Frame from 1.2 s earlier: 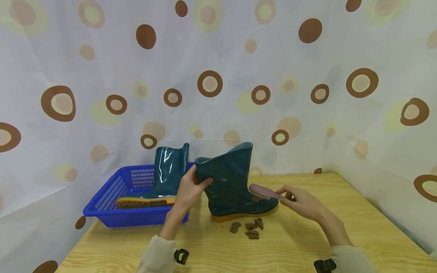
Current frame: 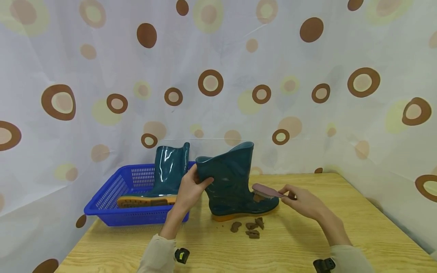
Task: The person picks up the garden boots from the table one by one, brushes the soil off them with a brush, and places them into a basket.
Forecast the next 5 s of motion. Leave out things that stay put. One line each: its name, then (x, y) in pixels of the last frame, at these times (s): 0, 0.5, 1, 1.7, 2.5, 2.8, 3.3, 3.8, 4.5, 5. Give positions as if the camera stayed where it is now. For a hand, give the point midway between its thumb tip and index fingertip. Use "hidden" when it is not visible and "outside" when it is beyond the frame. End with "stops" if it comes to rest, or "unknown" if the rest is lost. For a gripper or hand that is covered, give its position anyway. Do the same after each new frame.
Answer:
right hand: (281, 195) (285, 193) (280, 195) (283, 192) (287, 197) (289, 195) (284, 195) (290, 197) (284, 197) (285, 193)

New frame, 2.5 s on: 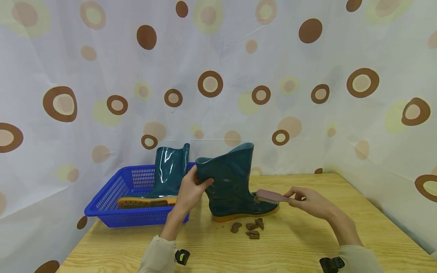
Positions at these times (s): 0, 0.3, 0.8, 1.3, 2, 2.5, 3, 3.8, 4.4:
pink cleaning brush: (277, 197) (279, 197) (274, 197) (279, 199) (275, 196) (276, 194) (271, 193) (268, 192) (272, 185)
right hand: (287, 197) (289, 196) (283, 196) (290, 198) (284, 197) (285, 193) (278, 194) (276, 192) (278, 188)

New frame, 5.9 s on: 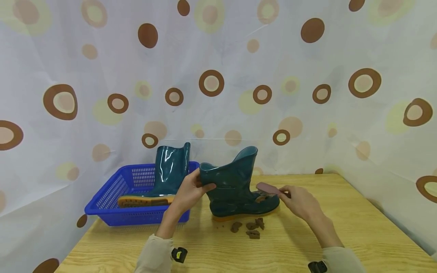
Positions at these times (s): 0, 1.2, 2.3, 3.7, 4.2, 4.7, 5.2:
pink cleaning brush: (274, 190) (275, 189) (275, 191) (273, 194) (274, 193) (276, 196) (280, 206)
right hand: (281, 192) (282, 190) (282, 191) (281, 194) (284, 191) (285, 195) (289, 203)

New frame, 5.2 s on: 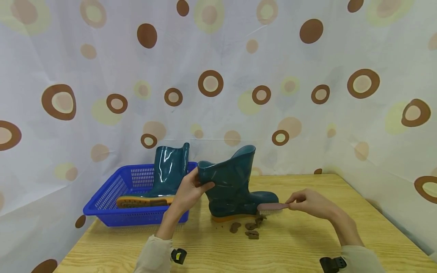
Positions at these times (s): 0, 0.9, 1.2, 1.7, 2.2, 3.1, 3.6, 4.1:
dark green rubber boot: (232, 187) (231, 185) (228, 186) (213, 183) (207, 187) (234, 206) (236, 209) (274, 227)
pink cleaning brush: (279, 206) (267, 180) (267, 182) (266, 183) (264, 183) (266, 186) (264, 192) hidden
left hand: (218, 175) (218, 174) (213, 170) (204, 163) (203, 159) (248, 183) (260, 191) (291, 208)
right hand: (288, 203) (275, 181) (276, 184) (275, 184) (275, 183) (270, 183) (265, 188) unknown

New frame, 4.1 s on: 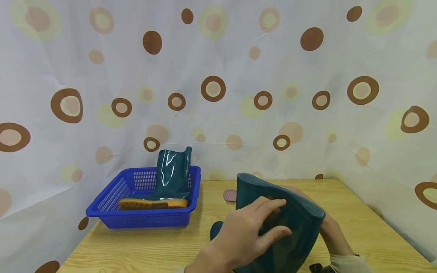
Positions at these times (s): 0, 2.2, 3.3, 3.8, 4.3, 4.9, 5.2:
dark green rubber boot: (273, 231) (252, 221) (237, 203) stops
pink cleaning brush: hidden hidden (289, 159) (264, 172) (258, 179) (263, 173) (263, 172)
left hand: (289, 213) (237, 175) (220, 164) (220, 164) (219, 164) (226, 182) (227, 186)

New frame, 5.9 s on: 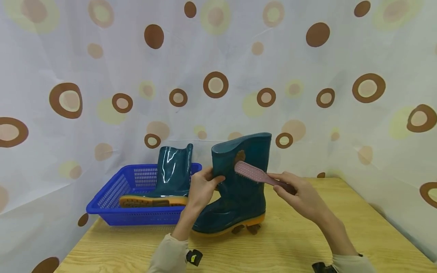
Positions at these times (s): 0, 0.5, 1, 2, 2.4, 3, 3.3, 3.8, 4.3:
pink cleaning brush: (263, 177) (264, 168) (264, 172) (265, 177) (268, 169) (267, 177) (270, 170) (269, 176) (269, 171)
right hand: (274, 180) (276, 175) (275, 177) (277, 179) (280, 176) (279, 180) (282, 176) stops

